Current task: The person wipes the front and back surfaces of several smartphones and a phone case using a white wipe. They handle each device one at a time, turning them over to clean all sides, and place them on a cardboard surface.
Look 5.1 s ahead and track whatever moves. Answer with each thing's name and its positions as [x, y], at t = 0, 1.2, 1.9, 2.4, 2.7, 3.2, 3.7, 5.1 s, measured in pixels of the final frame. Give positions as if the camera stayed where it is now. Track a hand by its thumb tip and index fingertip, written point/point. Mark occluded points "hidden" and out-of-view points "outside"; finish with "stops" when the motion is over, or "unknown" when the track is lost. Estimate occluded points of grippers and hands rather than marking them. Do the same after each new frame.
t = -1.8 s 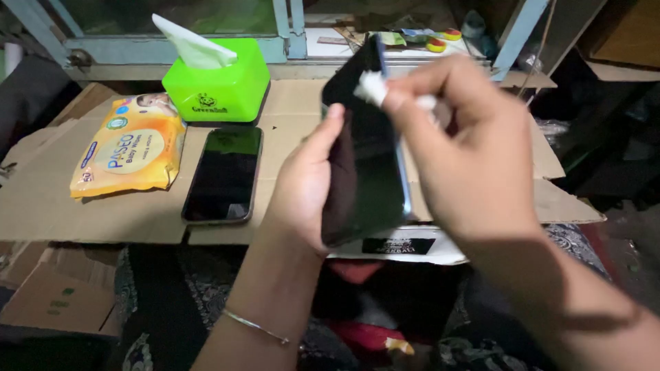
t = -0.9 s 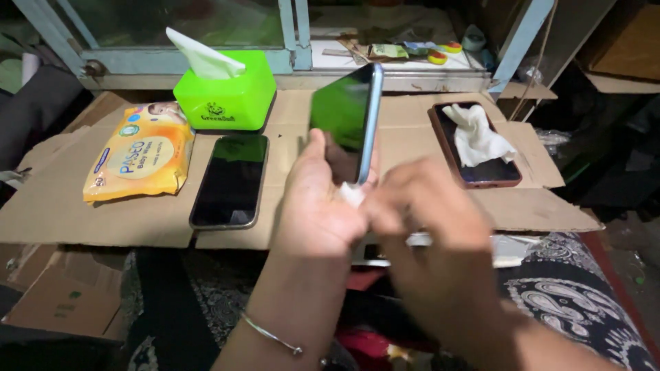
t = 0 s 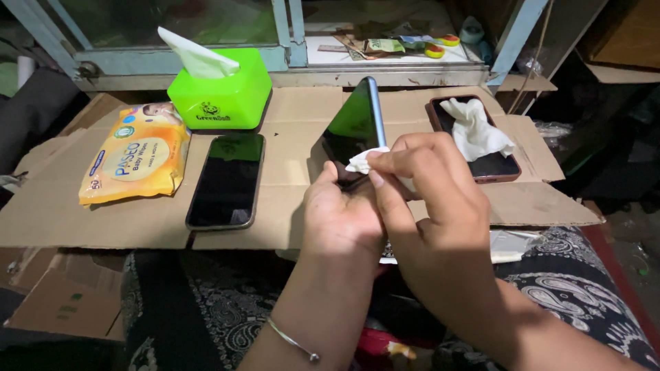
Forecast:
light blue smartphone: [354, 129] [398, 161] [393, 168] [314, 126] [317, 133] [341, 139] [318, 137] [424, 94]
small wadded white wipe: [364, 161] [406, 114] [403, 70] [372, 163] [356, 169] [404, 108] [409, 123] [296, 151]
left hand: [328, 160]/[354, 156] [372, 148]/[383, 197] [369, 136]/[396, 175] [235, 117]/[348, 82] [245, 102]/[381, 85] [269, 94]/[404, 91] [247, 90]/[383, 82] [276, 113]/[298, 136]
right hand: [380, 184]/[385, 167] [416, 122]/[420, 104] [412, 84]/[411, 70] [381, 180]/[378, 156] [383, 189]/[373, 166] [412, 119]/[419, 115] [422, 119]/[423, 97] [479, 108]/[395, 116]

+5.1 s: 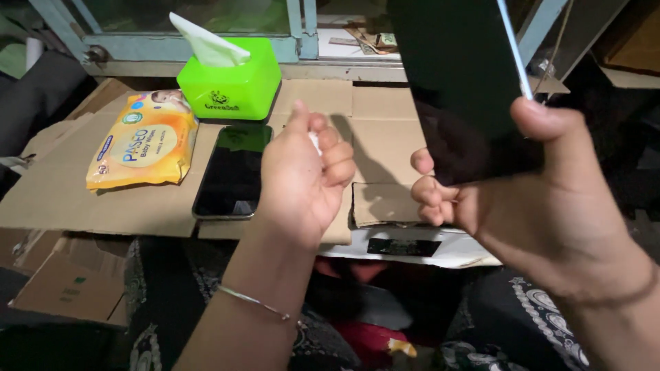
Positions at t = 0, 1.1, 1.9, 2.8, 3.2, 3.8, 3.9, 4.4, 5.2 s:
light blue smartphone: [466, 88] [449, 97] [407, 143] [425, 145] [425, 145] [425, 145] [425, 145] [394, 128] [377, 94]
white dry tissue: [210, 44] [236, 36] [312, 81] [360, 105] [430, 127] [383, 111] [427, 98] [437, 124] [381, 108]
left hand: [297, 102]/[318, 126] outside/[200, 5] [250, 17]/[290, 19] [323, 28]/[375, 44] [407, 94]/[382, 91] [371, 92]/[366, 89] [421, 107]/[418, 105] [390, 106]/[388, 134] [319, 102]/[374, 94]
right hand: [523, 106]/[425, 111] [484, 136]/[432, 129] [407, 175]/[437, 137] [419, 92]/[404, 87] [463, 110]/[437, 98] [476, 106]/[480, 92] [476, 107]/[455, 116] [389, 173]/[396, 127] [388, 147]/[391, 113]

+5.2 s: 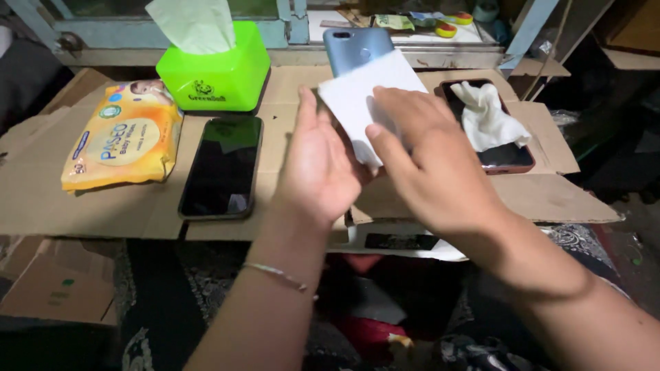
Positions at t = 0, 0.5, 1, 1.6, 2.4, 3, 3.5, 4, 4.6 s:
light blue smartphone: [366, 82] [373, 107] [373, 83] [389, 149] [359, 135] [366, 119] [358, 88] [355, 85] [386, 155]
white dry tissue: [369, 98] [387, 49] [350, 83] [388, 25] [370, 45] [379, 71] [376, 95] [338, 97] [381, 27]
left hand: [305, 93]/[364, 82] [324, 85]/[393, 78] [327, 78]/[395, 69] [326, 88]/[414, 89] [298, 96]/[384, 88] [314, 99]/[394, 94] [308, 90]/[380, 80] [306, 93]/[366, 69] [349, 109]/[420, 131]
right hand: [379, 138]/[382, 102] [366, 118]/[377, 58] [348, 138]/[344, 64] [383, 67]/[380, 22] [369, 91]/[363, 45] [370, 119]/[385, 67] [340, 162]/[389, 79] [296, 161]/[346, 56] [352, 48]/[377, 0]

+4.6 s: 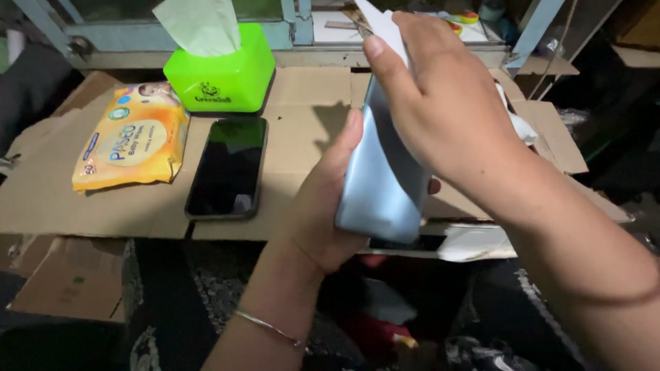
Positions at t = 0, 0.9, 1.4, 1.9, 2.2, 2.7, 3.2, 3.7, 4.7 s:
light blue smartphone: [387, 155] [368, 114] [378, 154] [343, 89] [343, 96] [365, 91] [268, 93] [330, 112] [388, 81]
white dry tissue: [384, 29] [399, 46] [398, 28] [350, 142] [414, 113] [410, 186] [360, 122] [384, 100] [342, 53]
left hand: [352, 110]/[423, 132] [329, 93]/[404, 88] [350, 95]/[413, 94] [229, 111]/[352, 80] [290, 80]/[344, 68] [339, 70]/[313, 66] [206, 56]/[303, 32] [252, 82]/[367, 42] [313, 84]/[381, 58]
right hand: [354, 50]/[380, 2] [385, 94]/[414, 27] [356, 53]/outside [305, 244]/[307, 155] [372, 182]/[383, 111] [405, 154]/[382, 140] [343, 215]/[357, 109] [338, 209]/[364, 104] [352, 174]/[365, 95]

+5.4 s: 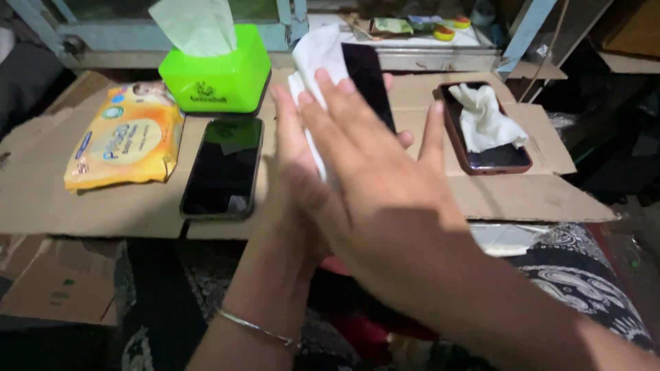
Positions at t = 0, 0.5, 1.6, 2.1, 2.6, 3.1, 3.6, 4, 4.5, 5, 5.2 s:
light blue smartphone: [361, 93] [379, 94] [297, 110] [300, 116] [304, 124] [309, 92] stops
white dry tissue: [318, 77] [325, 47] [321, 146] [374, 159] [332, 153] [391, 150] [466, 141] [490, 81] [421, 113] stops
crumpled white wet wipe: [486, 120] [486, 120] [486, 120] [486, 120] [486, 120] [486, 120] [444, 100] [383, 143] [378, 147] stops
dark blue smartphone: [486, 132] [486, 132] [486, 132] [486, 132] [486, 132] [486, 132] [486, 132] [486, 132] [465, 112] [442, 88] [438, 115]
reddish-brown phone case: [484, 131] [484, 131] [484, 131] [484, 131] [484, 131] [484, 131] [484, 131] [484, 131] [461, 117] [438, 92] [435, 118]
left hand: [288, 88]/[367, 80] [310, 97]/[371, 86] [218, 58]/[334, 43] [231, 64]/[274, 76] [272, 113]/[252, 111] [343, 153]/[328, 118] [434, 131]/[421, 110] [371, 123]/[369, 126] [352, 113]/[355, 96] [371, 10]/[383, 75] [363, 21]/[388, 87]
right hand: [282, 151]/[299, 69] [313, 145]/[329, 70] [307, 279]/[334, 161] [364, 173]/[358, 150] [345, 139]/[343, 144] [384, 113]/[396, 125] [457, 125]/[460, 108] [465, 76]/[483, 67] [450, 150]/[499, 96] [436, 177]/[475, 82] [447, 107]/[459, 104]

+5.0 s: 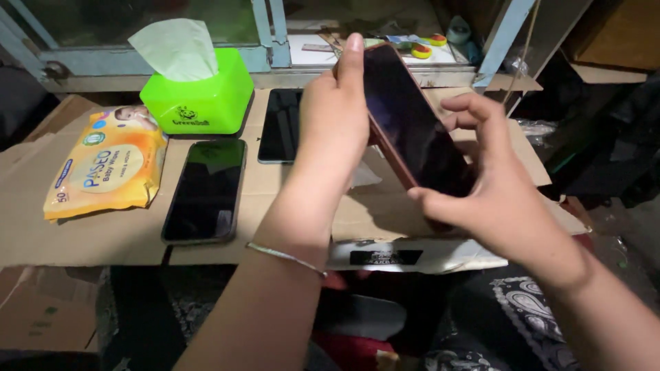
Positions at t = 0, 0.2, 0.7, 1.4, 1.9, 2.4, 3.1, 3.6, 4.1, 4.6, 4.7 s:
crumpled white wet wipe: [366, 170] [366, 170] [366, 170] [366, 170] [366, 170] [366, 170] [366, 170] [366, 170] [356, 159] [350, 189] [343, 177]
dark blue smartphone: [415, 124] [411, 149] [420, 125] [408, 176] [412, 185] [443, 160] [508, 151] [475, 158] [470, 157] stops
reddish-brown phone case: [410, 128] [408, 152] [409, 128] [406, 176] [394, 185] [394, 188] [351, 130] [292, 111] [279, 122] [342, 117] [357, 105]
left hand: [353, 36]/[367, 96] [345, 47]/[372, 109] [315, 28]/[365, 46] [337, 80]/[359, 108] [327, 92]/[356, 118] [341, 82]/[368, 108] [261, 93]/[306, 99] [229, 121]/[285, 91] [228, 105]/[288, 80] [290, 87]/[356, 90] [303, 84]/[365, 86]
right hand: [421, 198]/[455, 105] [429, 130]/[442, 125] [447, 86]/[430, 113] [410, 138]/[435, 139] [371, 194]/[392, 111] [396, 173]/[427, 77] [475, 87]/[481, 116] [449, 111]/[494, 96] [383, 145]/[371, 143] [373, 176]/[358, 147] [369, 155]/[364, 128]

